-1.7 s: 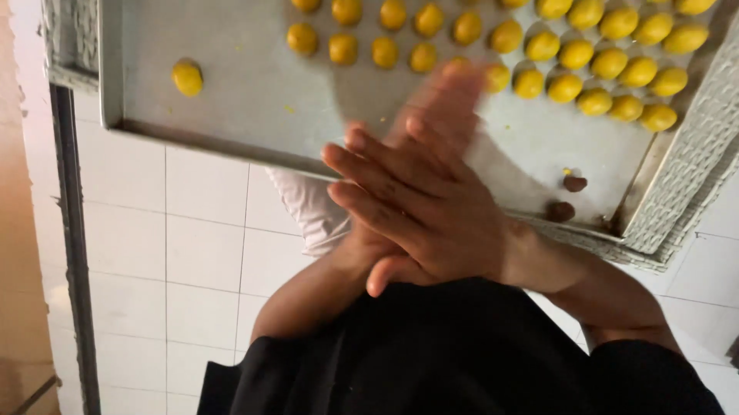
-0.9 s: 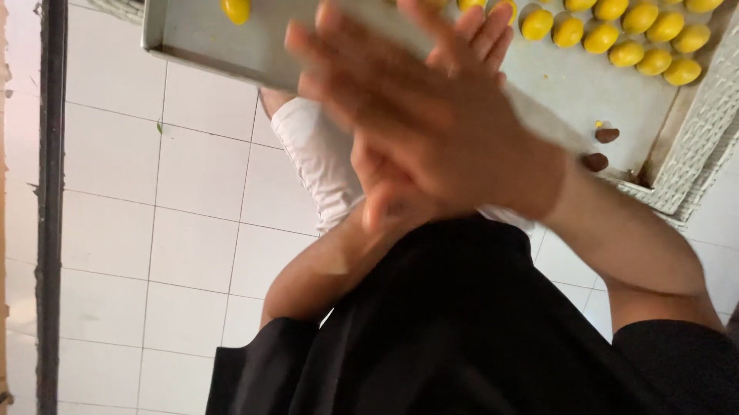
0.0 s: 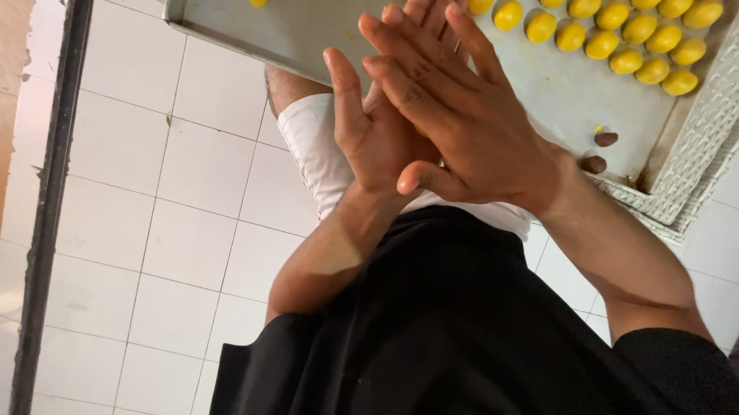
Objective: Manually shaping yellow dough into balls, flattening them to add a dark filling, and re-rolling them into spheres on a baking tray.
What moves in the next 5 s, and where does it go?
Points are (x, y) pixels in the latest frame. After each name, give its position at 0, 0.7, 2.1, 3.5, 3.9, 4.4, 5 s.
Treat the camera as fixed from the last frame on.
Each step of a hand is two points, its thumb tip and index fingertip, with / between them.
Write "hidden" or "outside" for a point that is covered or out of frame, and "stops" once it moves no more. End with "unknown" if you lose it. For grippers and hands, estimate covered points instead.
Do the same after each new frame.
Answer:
yellow dough ball: hidden hidden (413, 101) hidden hidden (441, 102) (402, 68)
left hand: (328, 63)/(430, 1) (324, 58)/(415, 21) (279, 67)/outside (357, 59)/(445, 8) (368, 68)/(459, 22) (390, 62)/(461, 69) (304, 83)/(327, 57)
right hand: (397, 187)/(365, 60) (400, 195)/(363, 67) (403, 169)/(368, 36) (429, 231)/(406, 126) (429, 229)/(411, 130) (599, 110)/(561, 40) (441, 60)/(402, 49)

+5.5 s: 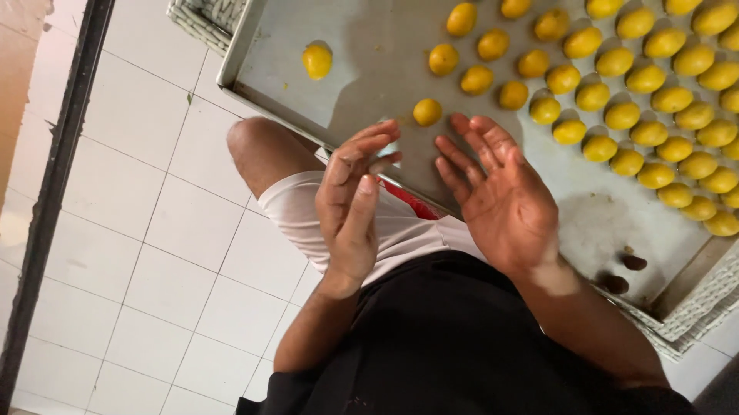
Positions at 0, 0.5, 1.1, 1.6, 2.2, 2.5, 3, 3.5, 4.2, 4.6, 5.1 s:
yellow dough ball: (427, 112) (440, 109) (452, 104) (455, 96) (463, 101) (472, 104) (459, 99) (482, 126) stops
yellow dough piece: (316, 61) (316, 61) (316, 61) (316, 61) (316, 61) (316, 61) (316, 61) (316, 61) (372, 84) (555, 219) (567, 201)
left hand: (377, 179)/(386, 140) (440, 148)/(435, 110) (453, 141)/(436, 92) (454, 131)/(439, 81) (466, 123)/(459, 67) (469, 133)/(459, 76) (469, 177)/(449, 114) (338, 88)/(329, 32) (362, 104)/(373, 65) (551, 225)/(557, 206) (534, 213)/(554, 179)
right hand: (517, 156)/(476, 121) (604, 218)/(551, 174) (631, 238)/(571, 209) (634, 243)/(573, 219) (634, 247)/(578, 226) (637, 250)/(577, 230) (641, 253)/(579, 234) (649, 257)/(590, 237) (634, 262)/(584, 239) (526, 226)/(548, 199) (548, 217)/(574, 188)

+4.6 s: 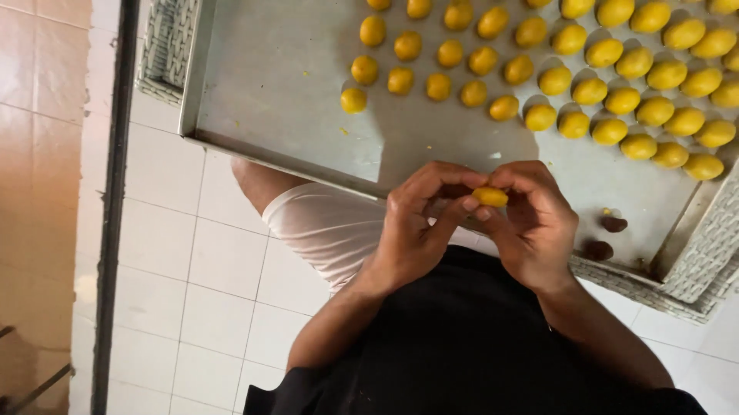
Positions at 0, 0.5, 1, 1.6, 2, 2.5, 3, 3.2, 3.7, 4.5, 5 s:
yellow dough piece: (490, 197) (490, 175) (444, 184) (435, 235) (504, 275) (577, 307) (561, 304) (549, 294) (551, 289) (572, 299) (566, 297)
left hand: (480, 203)/(483, 184) (435, 195)/(440, 162) (393, 179)/(411, 147) (387, 166)/(492, 129) (460, 191)/(576, 184) (556, 237)/(656, 282) (547, 239)/(660, 278) (529, 223)/(639, 267) (536, 233)/(625, 272) (544, 229)/(634, 293) (564, 252)/(640, 291)
right hand: (476, 208)/(494, 178) (488, 195)/(506, 163) (447, 204)/(463, 174) (435, 243)/(447, 218) (538, 284)/(594, 251) (543, 308)/(583, 250) (515, 295)/(548, 245) (513, 290)/(536, 232) (511, 288)/(546, 237) (527, 285)/(568, 233) (519, 272)/(553, 226)

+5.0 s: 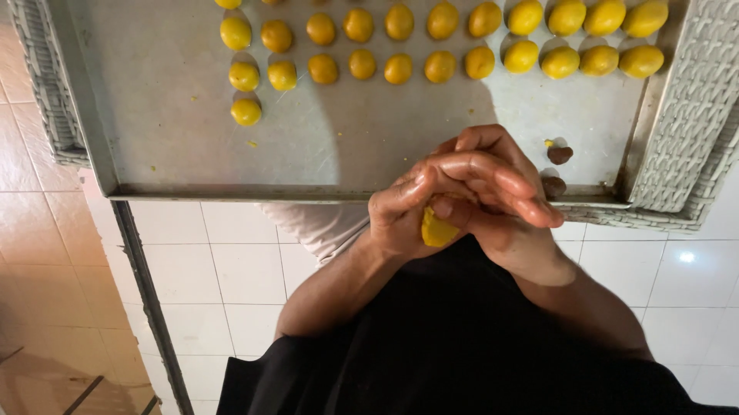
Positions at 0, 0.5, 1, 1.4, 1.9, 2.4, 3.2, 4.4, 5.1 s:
yellow dough piece: (439, 226) (433, 213) (433, 216) (437, 225) (437, 224) (426, 231) (432, 233) (397, 186) (445, 194)
dark brown filling ball: (560, 154) (560, 154) (560, 154) (560, 154) (560, 154) (560, 154) (560, 154) (557, 158) (451, 205)
left hand: (427, 177)/(525, 194) (393, 152)/(501, 188) (359, 178)/(499, 190) (364, 272)/(511, 213) (357, 242)/(503, 221) (337, 235)/(473, 210) (350, 190)/(505, 203) (303, 134)/(412, 110) (379, 130)/(505, 109)
right hand: (439, 209)/(457, 149) (445, 210)/(453, 161) (452, 229)/(447, 154) (434, 233)/(428, 180) (435, 235)/(434, 180) (442, 234)/(459, 153) (454, 247)/(458, 167) (546, 173)/(565, 144) (455, 216)/(486, 202)

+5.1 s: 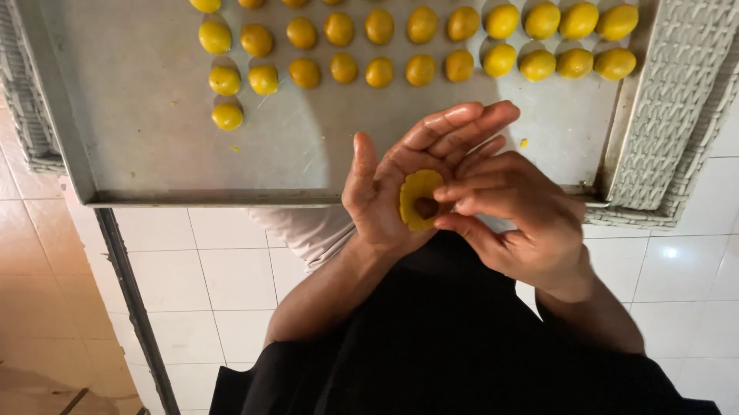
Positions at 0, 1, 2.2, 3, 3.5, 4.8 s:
yellow dough piece: (420, 197) (421, 193) (438, 207) (435, 204) (431, 194) (487, 148)
dark brown filling ball: (426, 207) (542, 156) (542, 156) (542, 156) (542, 156) hidden
dark brown filling ball: (529, 182) (529, 182) (442, 211) (438, 208) (435, 194) (492, 145)
left hand: (356, 135)/(474, 115) (363, 129)/(461, 109) (402, 141)/(505, 124) (399, 134)/(489, 120) (372, 134)/(446, 120) (464, 178)/(452, 155)
right hand: (431, 218)/(459, 203) (508, 185)/(560, 161) (448, 224)/(478, 219) (431, 239)/(462, 217) (433, 216)/(455, 197) (483, 169)/(542, 145)

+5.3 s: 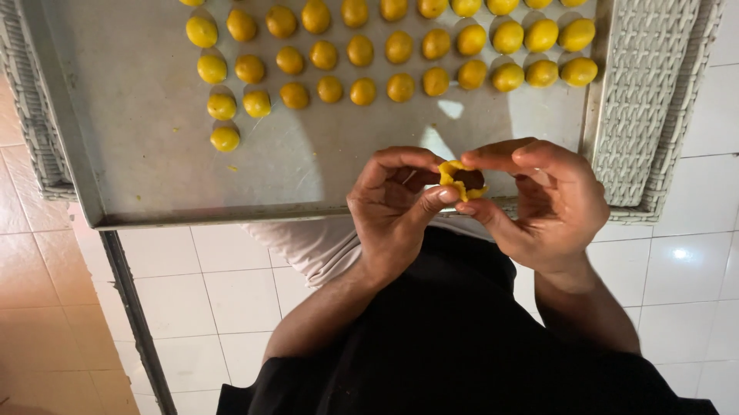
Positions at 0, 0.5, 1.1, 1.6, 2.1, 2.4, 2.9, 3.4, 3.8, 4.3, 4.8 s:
left hand: (452, 197)/(430, 166) (461, 198)/(454, 187) (465, 186)/(460, 167) (462, 198)/(449, 177) (465, 201)/(461, 148) (444, 186)/(451, 156) (456, 195)/(454, 162) (464, 197)/(467, 159) (467, 185)/(467, 155) (448, 174)/(452, 147) (454, 178)/(450, 148)
right hand: (459, 211)/(519, 154) (465, 207)/(516, 157) (466, 190)/(511, 152) (464, 198)/(503, 169) (463, 186)/(493, 176) (476, 197)/(513, 166) (480, 187)/(509, 171) (474, 190)/(499, 160) (468, 184)/(495, 158) (455, 194)/(491, 182) (459, 176)/(486, 171)

